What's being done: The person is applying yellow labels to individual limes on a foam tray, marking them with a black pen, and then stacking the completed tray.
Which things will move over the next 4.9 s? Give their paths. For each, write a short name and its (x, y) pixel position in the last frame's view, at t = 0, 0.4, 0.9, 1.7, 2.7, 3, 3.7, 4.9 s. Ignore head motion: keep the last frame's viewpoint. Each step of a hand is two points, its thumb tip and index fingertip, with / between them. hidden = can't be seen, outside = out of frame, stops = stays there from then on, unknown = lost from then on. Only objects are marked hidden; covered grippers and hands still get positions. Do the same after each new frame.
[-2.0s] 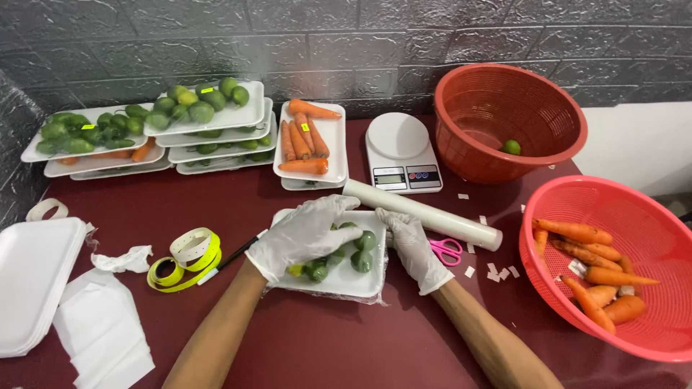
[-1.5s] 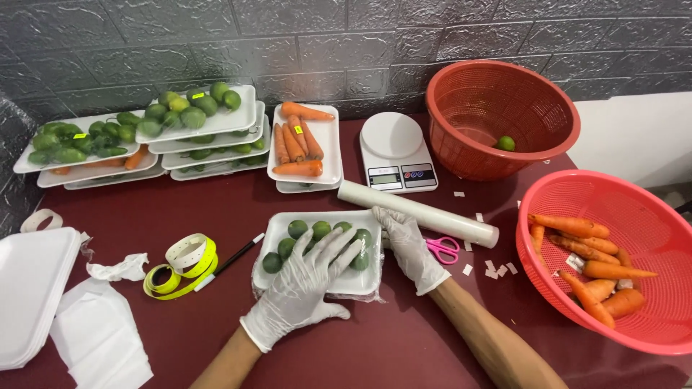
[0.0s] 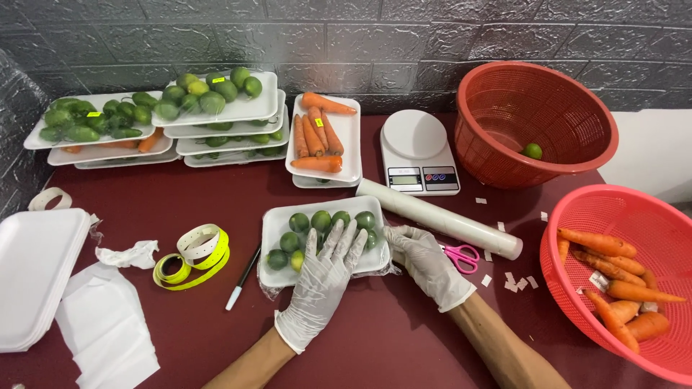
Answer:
foam tray of limes in cling film: (325, 241) (325, 238) (326, 240) (325, 240) (317, 245) (326, 252) (334, 255) (337, 247)
left hand: (345, 256)/(365, 230) (342, 253)/(365, 229) (345, 256)/(365, 230) (345, 253)/(365, 230) (360, 251)/(358, 228) (349, 263)/(353, 246) (362, 270)/(352, 252) (350, 254)/(345, 227)
right hand: (386, 233)/(385, 235) (390, 229)/(389, 235) (383, 249)/(387, 234) (386, 280)/(389, 282) (385, 238)/(375, 235) (379, 250)/(388, 259) (373, 261)/(379, 227) (374, 255)/(386, 240)

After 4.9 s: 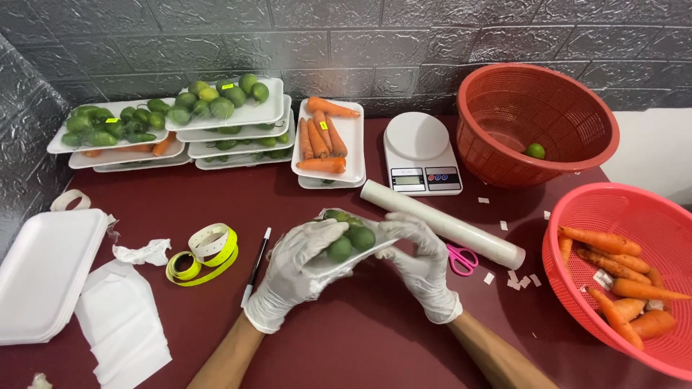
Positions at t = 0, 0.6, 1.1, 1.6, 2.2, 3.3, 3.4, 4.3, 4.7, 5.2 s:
foam tray of limes in cling film: (337, 244) (329, 233) (330, 231) (338, 236) (337, 237) (334, 237) (336, 236) (334, 231) (327, 226) (329, 227)
left hand: (350, 250)/(344, 224) (337, 239)/(352, 221) (339, 245)/(346, 225) (365, 262)/(360, 232) (360, 264)/(360, 239) (351, 261)/(342, 232) (353, 263)/(345, 235) (346, 243)/(347, 216) (329, 236)/(352, 213) (351, 242)/(353, 214)
right hand: (374, 252)/(386, 238) (372, 257)/(359, 271) (355, 259)/(349, 261) (347, 260)/(389, 226) (363, 258)/(371, 243) (369, 257)/(381, 226) (364, 254)/(376, 236) (391, 240)/(386, 245) (360, 258)/(362, 271) (348, 256)/(359, 253)

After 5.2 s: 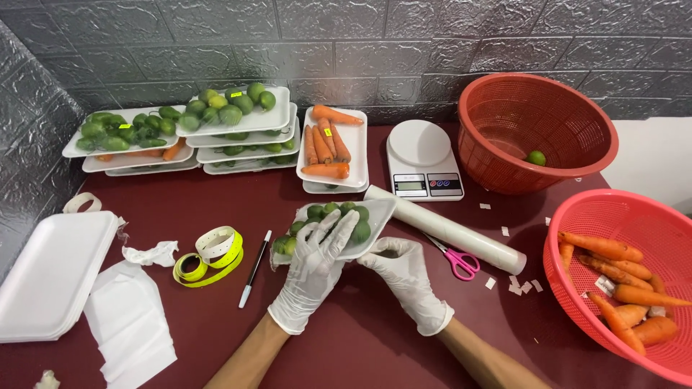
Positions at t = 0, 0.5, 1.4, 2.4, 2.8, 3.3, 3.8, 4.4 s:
foam tray of limes in cling film: (332, 230) (335, 236) (334, 232) (330, 233) (337, 228) (346, 228) (344, 232) (341, 236)
left hand: (353, 245)/(355, 217) (367, 269)/(370, 225) (351, 249)/(347, 237) (364, 254)/(365, 242) (362, 258)/(357, 218) (347, 244)/(347, 240) (349, 253)/(346, 245) (354, 249)/(349, 243)
right hand: (350, 259)/(361, 256) (360, 262)/(379, 250) (372, 256)/(384, 245) (368, 258)/(377, 249) (374, 245)/(391, 238) (381, 239)/(395, 225) (367, 249)/(370, 239) (367, 251)/(372, 241)

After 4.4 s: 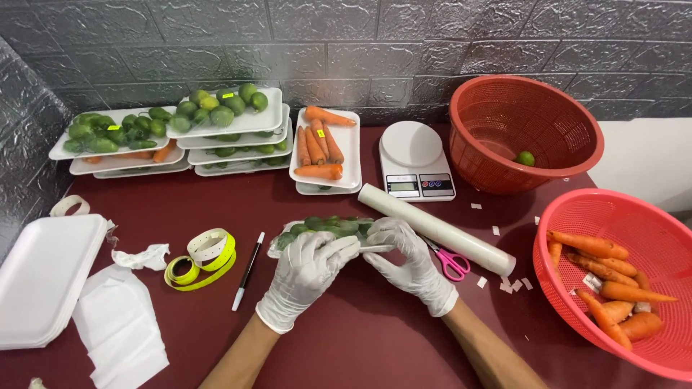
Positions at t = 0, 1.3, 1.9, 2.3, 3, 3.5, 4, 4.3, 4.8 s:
left hand: (346, 250)/(341, 244) (362, 248)/(358, 259) (361, 245)/(349, 236) (360, 244)/(344, 239) (357, 249)/(349, 224) (339, 244)/(342, 231) (329, 260)/(331, 243) (334, 259)/(334, 249) (340, 254)/(340, 243)
right hand: (359, 252)/(364, 241) (360, 247)/(368, 244) (361, 251)/(365, 245) (362, 246)/(367, 245) (378, 233)/(373, 230) (354, 244)/(353, 235) (354, 242)/(359, 236) stops

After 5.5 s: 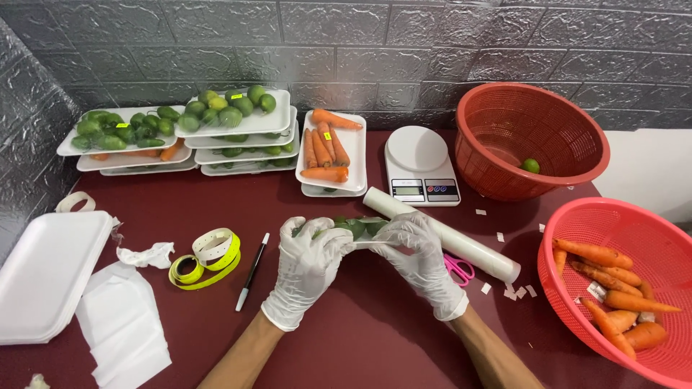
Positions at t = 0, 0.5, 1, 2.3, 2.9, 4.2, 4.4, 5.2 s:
foam tray of limes in cling film: (351, 232) (351, 235) (338, 235) (333, 225) (323, 231) (331, 227) stops
left hand: (354, 241)/(353, 237) (334, 252)/(331, 236) (332, 248)/(328, 241) (317, 242)/(325, 231) (302, 233)/(300, 228) (326, 230)/(326, 228) (324, 229)/(327, 228) (313, 241)/(324, 228)
right hand: (369, 241)/(374, 238) (373, 242)/(377, 226) (353, 241)/(353, 235) (335, 236)/(339, 228) (334, 243)/(340, 232) (339, 236)/(340, 231) (336, 237)/(337, 227) (341, 232)/(328, 232)

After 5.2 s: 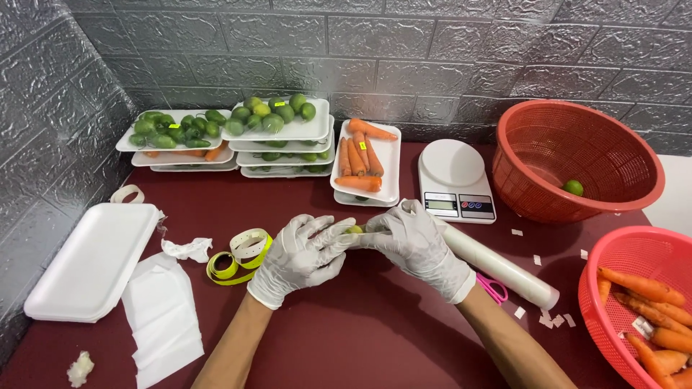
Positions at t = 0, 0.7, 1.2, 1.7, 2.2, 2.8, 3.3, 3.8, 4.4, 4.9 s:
foam tray of limes in cling film: (363, 234) (366, 234) (368, 234) (367, 238) (372, 234) (374, 232) (372, 235) (380, 234) (377, 231) (388, 232)
left hand: (345, 248)/(358, 237) (345, 246)/(347, 224) (337, 239)/(336, 227) (339, 243)/(338, 231) (334, 244)/(342, 243) (358, 236)/(354, 225) (361, 241)/(362, 231) (364, 240)/(350, 210) (376, 208)/(373, 207) (379, 205)/(370, 208)
right hand: (373, 241)/(360, 240) (363, 237)/(374, 231) (364, 240)/(364, 234) (350, 246)/(351, 237) (354, 236)/(360, 230) (360, 226)/(367, 218) (364, 234)/(368, 220) (375, 231)/(380, 217) (382, 222)/(389, 209) (389, 207)/(394, 209)

